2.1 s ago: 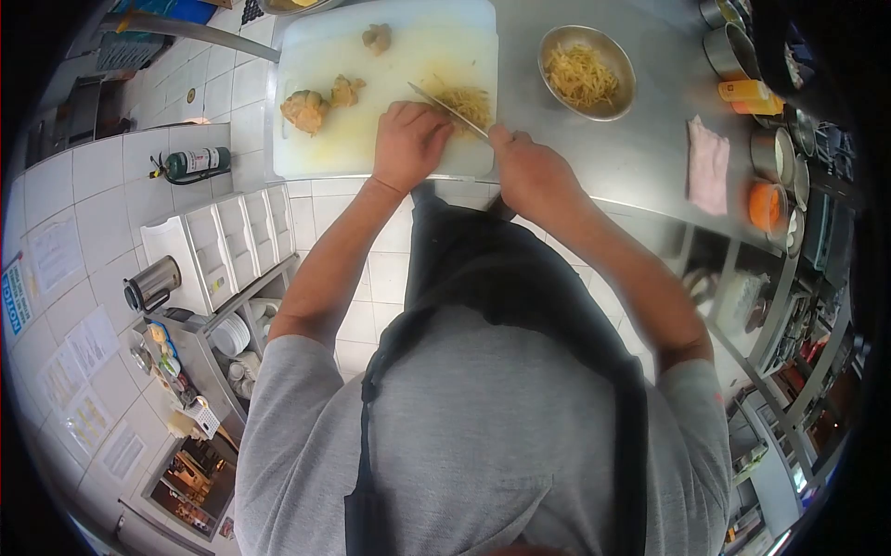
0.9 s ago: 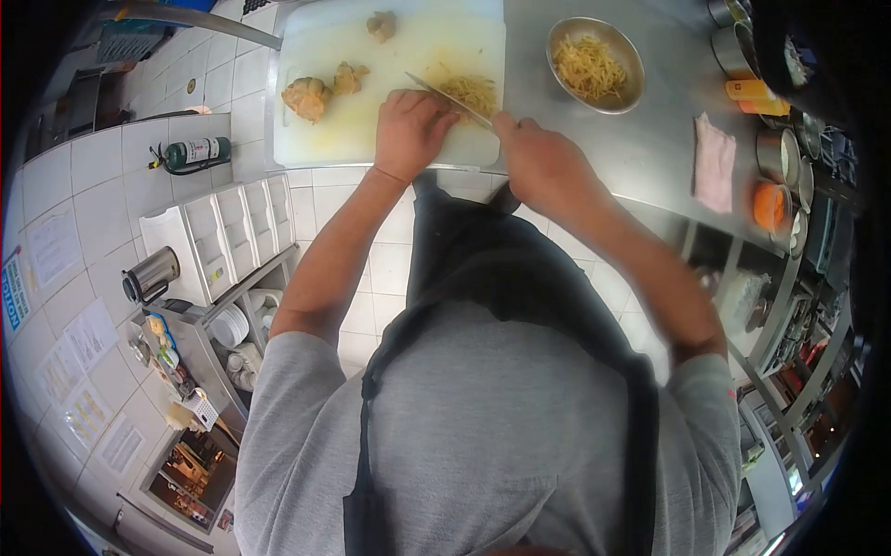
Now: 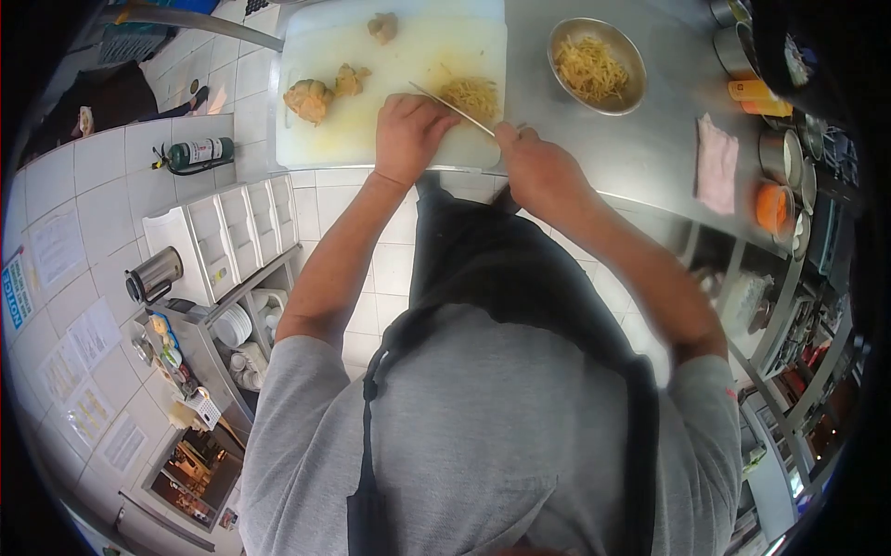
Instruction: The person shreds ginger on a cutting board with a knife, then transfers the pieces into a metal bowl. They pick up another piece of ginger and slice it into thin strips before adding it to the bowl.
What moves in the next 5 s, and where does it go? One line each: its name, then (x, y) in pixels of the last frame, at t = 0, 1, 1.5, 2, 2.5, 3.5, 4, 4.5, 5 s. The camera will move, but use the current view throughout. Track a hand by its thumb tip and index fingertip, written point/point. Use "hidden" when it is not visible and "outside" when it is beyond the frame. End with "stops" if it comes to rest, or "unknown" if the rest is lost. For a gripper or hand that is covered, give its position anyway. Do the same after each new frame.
steel cleaver knife: (461, 114) (457, 114) (455, 111) (448, 109) (446, 106) (462, 136) (524, 146) (492, 105) (517, 157)
bunch of shredded ginger: (471, 97) (470, 97) (470, 97) (469, 96) (468, 96) (487, 105) (456, 109) stops
left hand: (451, 122)/(443, 116) (446, 122)/(443, 117) (444, 120)/(443, 117) (443, 123)/(443, 119) (440, 126)/(440, 124) (464, 184)/(504, 132) (440, 119)/(439, 68) (420, 98)/(413, 72) (419, 95)/(406, 60)
right hand: (519, 157)/(512, 142) (516, 157)/(507, 141) (518, 159)/(504, 137) (512, 152)/(504, 137) (502, 151)/(497, 134) (489, 190)/(491, 167) (558, 209)/(562, 186) (522, 172)/(522, 155) (526, 199)/(520, 187)

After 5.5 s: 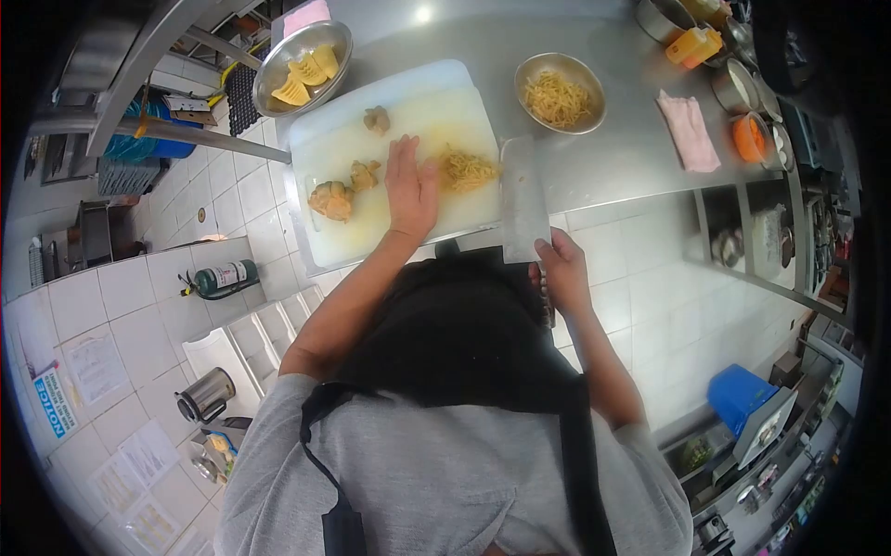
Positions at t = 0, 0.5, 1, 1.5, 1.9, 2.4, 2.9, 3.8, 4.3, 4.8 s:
steel cleaver knife: (523, 202) (461, 205) (580, 152) (646, 167) (636, 155) (626, 141) (641, 141) (599, 211) (587, 215) (569, 213)
bunch of shredded ginger: (465, 171) (443, 160) (574, 88) (571, 100) hidden hidden hidden hidden hidden hidden
left hand: (432, 165)/(415, 140) (453, 159)/(431, 131) (581, 70)/(574, 36) (568, 75)/(569, 69) (566, 84)/(574, 70) (573, 84)/(574, 74) (486, 78)/(491, 70) (513, 171)/(511, 160) (518, 180)/(512, 166) (516, 171)/(513, 170)
right hand: (537, 243)/(530, 236) (478, 225)/(476, 224) (586, 181)/(580, 171) (656, 207)/(643, 199) (650, 193)/(637, 188) (641, 171)/(629, 168) (660, 185)/(649, 173) (631, 240)/(620, 235) (614, 249)/(603, 244) (596, 243)/(583, 240)

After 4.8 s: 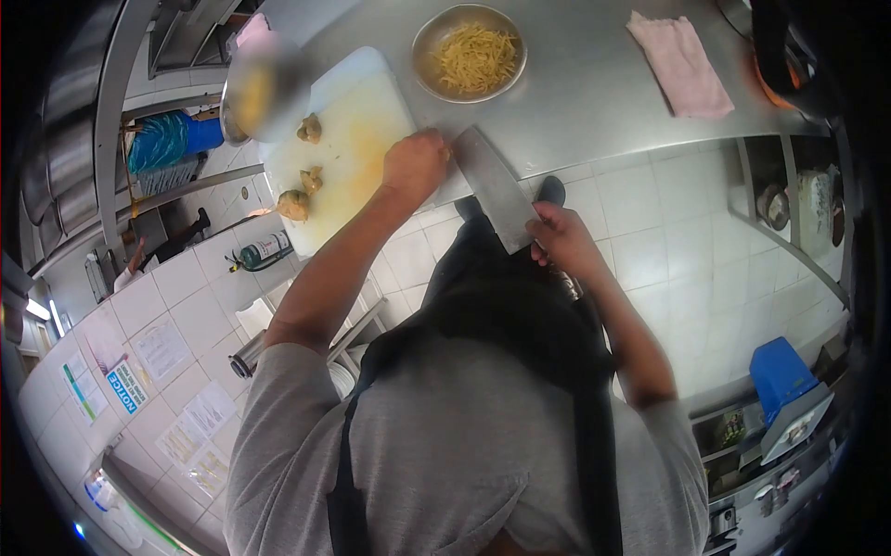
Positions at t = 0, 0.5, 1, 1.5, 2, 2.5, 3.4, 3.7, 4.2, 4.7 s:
steel cleaver knife: (497, 190) (512, 135) (508, 110) (401, 162) (408, 160) (402, 161) (406, 159) (360, 132) (350, 136) (374, 115)
large ginger chunk: (292, 204) (292, 204) (292, 204) (292, 212) (317, 223) (320, 226) (326, 185) (354, 180) (369, 190) (347, 201)
left hand: (437, 151)/(436, 149) (451, 78)/(447, 74) (301, 170)/(274, 155) (300, 216)/(276, 205) (323, 236)/(298, 214) (295, 241)/(302, 210) (304, 199)/(328, 167) (338, 189)/(337, 171) (334, 192)/(354, 171) (282, 217)/(284, 184)
right hand: (530, 223)/(520, 218) (548, 185)/(536, 168) (557, 175)/(545, 155) (437, 196)/(437, 182) (437, 189)/(440, 175) (430, 194)/(434, 176) (440, 191)/(442, 172) (366, 178)/(383, 151) (344, 173)/(370, 148) (380, 157)/(395, 138)

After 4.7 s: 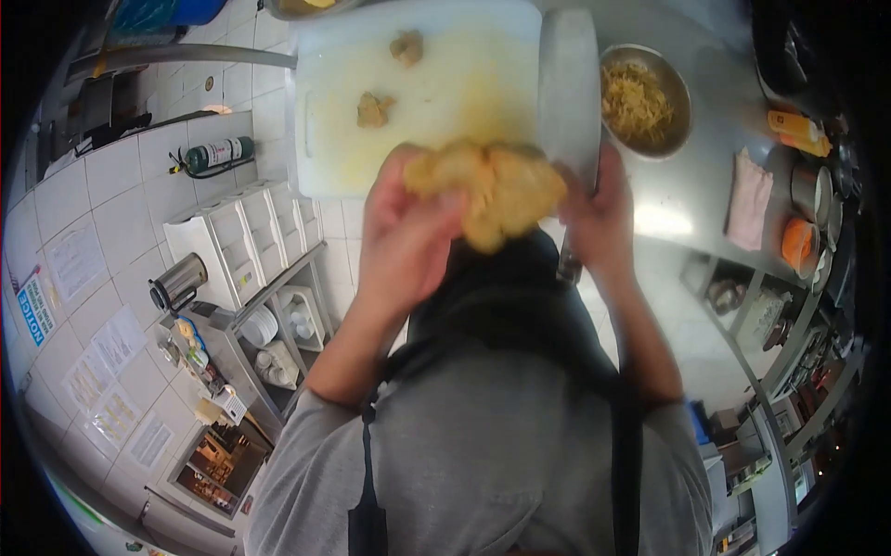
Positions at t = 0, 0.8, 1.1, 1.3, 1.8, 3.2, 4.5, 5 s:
steel cleaver knife: (569, 111) (525, 141) (525, 144) (527, 145) (523, 146) (515, 166) (514, 168) (514, 177)
large ginger chunk: (487, 190) (505, 507) (447, 144) (448, 146) (461, 149) (486, 152) stops
left hand: (442, 193)/(442, 132) (420, 525)/(349, 502) (453, 178)/(455, 148) (451, 203)/(455, 178) (458, 168)/(450, 132) (473, 161)/(485, 129) stops
right hand: (558, 166)/(570, 148) (545, 209)/(553, 178) (546, 210)/(553, 178) (548, 212)/(555, 181) (550, 204)/(557, 180) (546, 246)/(550, 227) (544, 238)/(550, 224) (548, 258)/(553, 242)

